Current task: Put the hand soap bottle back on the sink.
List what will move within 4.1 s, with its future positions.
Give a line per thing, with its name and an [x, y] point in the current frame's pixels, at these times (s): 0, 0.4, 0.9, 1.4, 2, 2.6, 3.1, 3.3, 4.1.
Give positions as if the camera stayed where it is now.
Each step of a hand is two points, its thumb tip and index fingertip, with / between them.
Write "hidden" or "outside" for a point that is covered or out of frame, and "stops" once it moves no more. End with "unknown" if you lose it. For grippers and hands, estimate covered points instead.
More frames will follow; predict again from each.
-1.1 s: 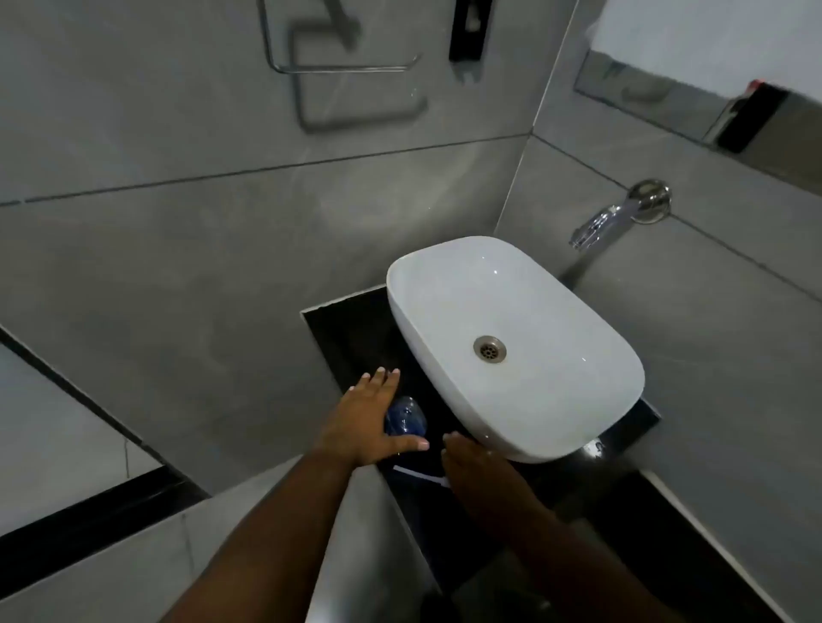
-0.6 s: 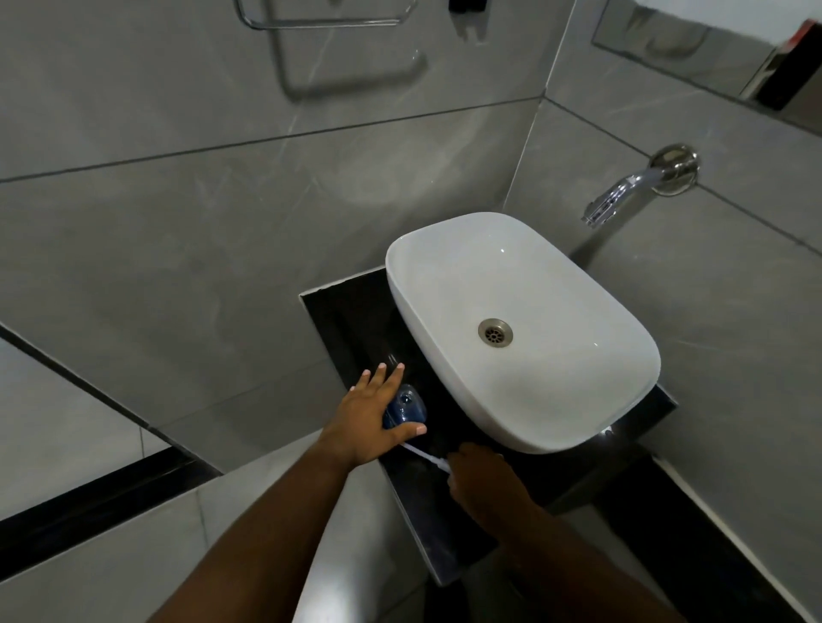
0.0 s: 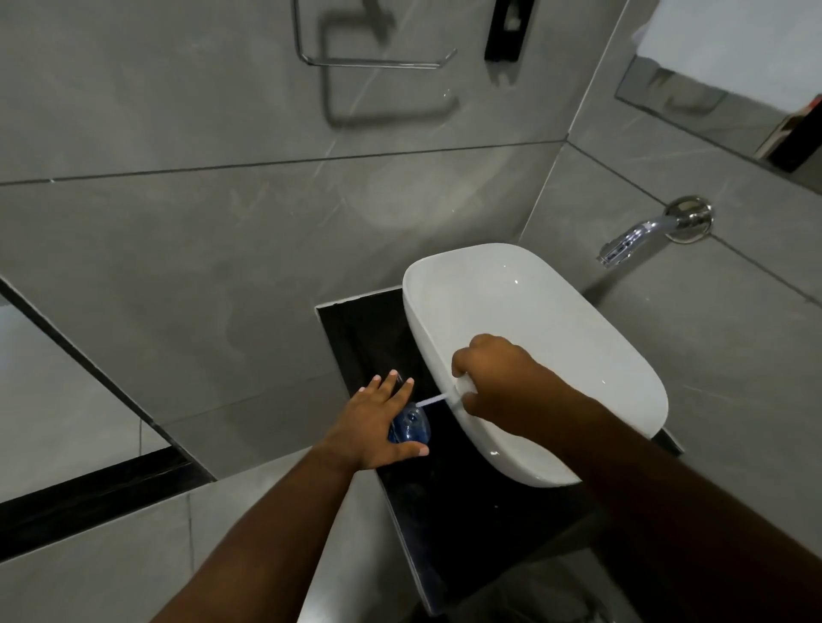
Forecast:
white soap pump with tube: [457, 392] [426, 402] [412, 411] stops
right hand: [463, 391]/[457, 367] [431, 397]/[427, 387] [399, 418]/[412, 397] [411, 421]/[411, 388] [405, 414]/[415, 398] [410, 415]/[413, 391] [403, 418]/[411, 396] [405, 413]/[414, 402] [404, 411]/[417, 419]

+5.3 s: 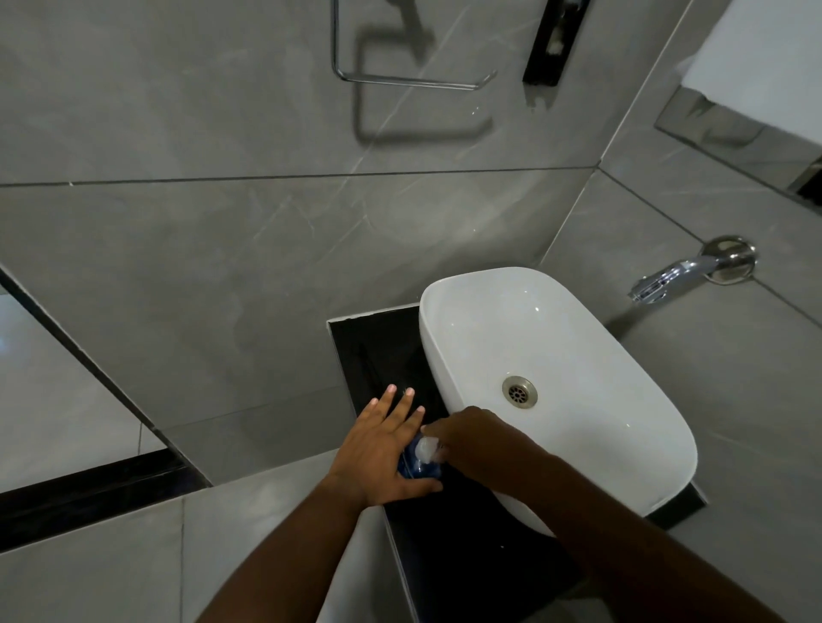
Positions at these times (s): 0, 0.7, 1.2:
left hand: [441, 481]/[424, 404] [441, 481]/[422, 401] [440, 482]/[410, 414]

